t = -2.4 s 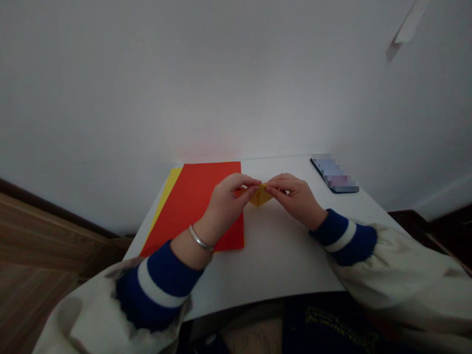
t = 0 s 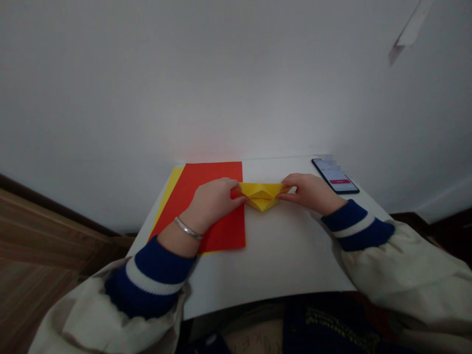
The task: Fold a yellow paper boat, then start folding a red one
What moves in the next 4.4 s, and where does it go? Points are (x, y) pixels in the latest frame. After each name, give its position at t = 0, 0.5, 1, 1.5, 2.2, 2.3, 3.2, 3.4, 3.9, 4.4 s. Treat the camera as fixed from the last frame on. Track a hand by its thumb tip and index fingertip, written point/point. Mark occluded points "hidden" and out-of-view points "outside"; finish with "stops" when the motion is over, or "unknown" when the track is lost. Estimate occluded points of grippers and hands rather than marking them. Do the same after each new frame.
yellow paper boat: (262, 196) (261, 197) (262, 196) (262, 196) (261, 194) (262, 195) (265, 194) (266, 195) (268, 193) (272, 197)
left hand: (245, 198)/(238, 192) (239, 196)/(239, 192) (238, 195)/(239, 192) (241, 195)/(240, 193) (239, 188)/(229, 195) (238, 190)/(228, 194) (251, 192)/(249, 183) (254, 200)/(256, 186) (257, 195)/(266, 189) (259, 200)/(263, 201)
right hand: (277, 196)/(280, 194) (280, 197)/(274, 192) (280, 200)/(276, 197) (280, 196)/(275, 193) (280, 189)/(288, 189) (279, 190)/(288, 190) (275, 195)/(277, 189) (274, 201)/(274, 191) (274, 193)/(267, 190) (277, 193)/(281, 197)

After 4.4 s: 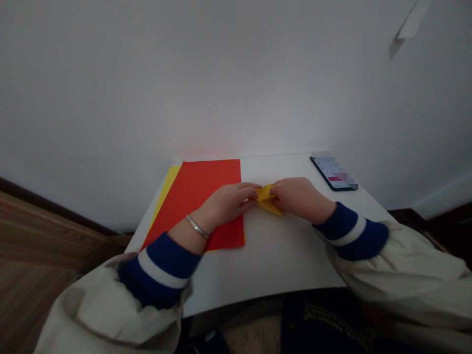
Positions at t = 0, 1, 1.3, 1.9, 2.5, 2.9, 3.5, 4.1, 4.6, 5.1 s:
yellow paper boat: (267, 199) (259, 199) (258, 199) (263, 196) (262, 196) (261, 197) (261, 199) (260, 203) stops
left hand: (254, 202)/(258, 203) (239, 191)/(232, 197) (236, 194)/(228, 197) (258, 204)/(252, 192) (258, 203)/(252, 191) (256, 204)/(251, 191) (259, 205)/(252, 197) (254, 206)/(249, 195) (246, 212)/(245, 197) (241, 213)/(244, 198)
right hand: (273, 195)/(277, 199) (272, 196)/(277, 197) (271, 197)/(276, 196) (264, 201)/(269, 192) (261, 205)/(266, 191) (265, 205)/(266, 192) (260, 209)/(271, 210) (264, 210)/(273, 202) (273, 213)/(275, 200) (280, 214)/(278, 201)

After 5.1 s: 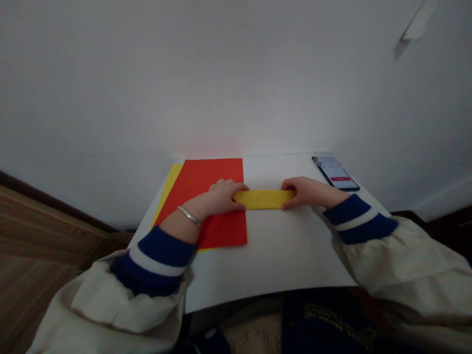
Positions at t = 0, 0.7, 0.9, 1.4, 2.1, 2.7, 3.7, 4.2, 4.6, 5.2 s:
yellow paper boat: (263, 200) (263, 186) (264, 185) (268, 185) (266, 181) (265, 178) (259, 183) (258, 182) (267, 179) (265, 158)
left hand: (244, 206)/(247, 191) (258, 195)/(258, 171) (259, 191)/(262, 178) (267, 186)/(265, 184) (253, 179)/(257, 179) (252, 186)/(258, 165) (242, 187)/(246, 185) (243, 190)/(246, 186) (250, 183)/(252, 180) (262, 170)/(258, 162)
right hand: (282, 207)/(281, 195) (274, 194)/(261, 174) (270, 190)/(261, 180) (265, 188)/(264, 185) (272, 185)/(265, 178) (280, 183)/(268, 164) (283, 184)/(271, 184) (288, 190)/(270, 185) (282, 184)/(276, 172) (268, 183)/(261, 154)

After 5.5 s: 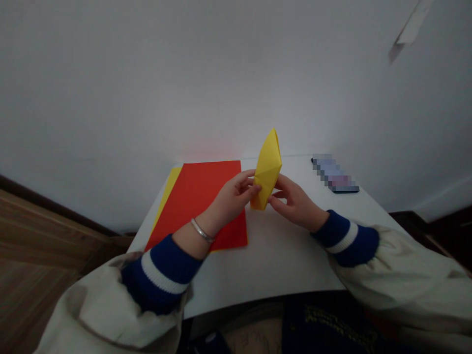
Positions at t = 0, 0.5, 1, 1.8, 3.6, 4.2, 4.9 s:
yellow paper boat: (267, 170) (271, 176) (274, 174) (273, 176) (258, 204) (259, 204) (260, 198)
left hand: (263, 187)/(264, 174) (257, 185)/(261, 177) (259, 187)/(265, 177) (262, 197)/(263, 160) (258, 197)/(258, 193) unknown
right hand: (266, 199)/(257, 175) (273, 203)/(257, 194) (274, 198)/(258, 180) (264, 194)/(264, 171) (253, 196)/(249, 202) (256, 195)/(249, 193) (263, 188)/(254, 186)

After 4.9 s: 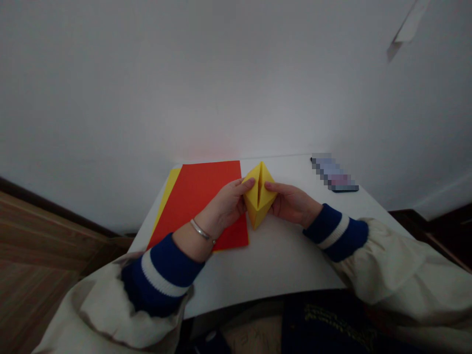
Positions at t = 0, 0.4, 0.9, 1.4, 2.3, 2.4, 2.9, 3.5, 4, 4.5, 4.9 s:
yellow paper boat: (259, 195) (260, 195) (259, 189) (256, 179) (254, 189) (254, 189) (254, 190) (254, 179) (253, 185) (254, 177) (254, 183)
left hand: (257, 180)/(261, 184) (259, 182)/(263, 185) (256, 181)/(261, 183) (248, 175)/(255, 177) (230, 190)/(238, 183) (229, 191)/(236, 183) (226, 190)/(233, 178) (236, 184)/(243, 178) (245, 192)/(249, 183) (258, 204)/(261, 196) (235, 189)/(243, 191)
right hand: (262, 185)/(253, 183) (263, 184)/(254, 183) (265, 180)/(256, 179) (265, 180)/(258, 179) (268, 193)/(265, 185) (275, 184)/(271, 177) (279, 188)/(276, 188) (261, 201)/(266, 193) (274, 197)/(263, 186) (265, 199)/(257, 193) (279, 188)/(270, 177)

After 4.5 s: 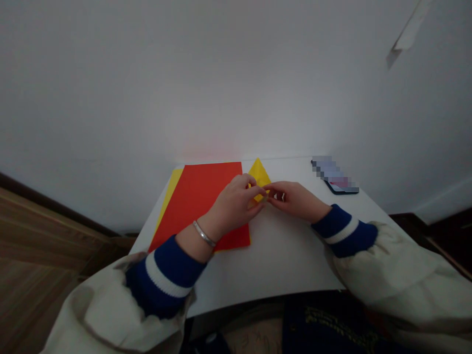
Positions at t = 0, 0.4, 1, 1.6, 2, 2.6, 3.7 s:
yellow paper boat: (259, 178) (259, 184) (256, 194) (255, 190) (298, 173) (300, 168) (313, 152)
red paper sheet: (203, 202) (203, 202) (203, 202) (203, 202) (203, 202) (203, 202) (200, 186)
left hand: (263, 204)/(265, 196) (239, 189)/(248, 192) (231, 188)/(241, 178) (232, 176)/(235, 172) (241, 194)/(243, 189) (236, 206)/(237, 197) (249, 190)/(251, 177)
right hand: (269, 199)/(261, 194) (283, 189)/(274, 178) (278, 192)/(273, 184) (277, 193)/(278, 194) (307, 180)/(313, 183) (309, 178)/(314, 181) (249, 227)/(245, 228)

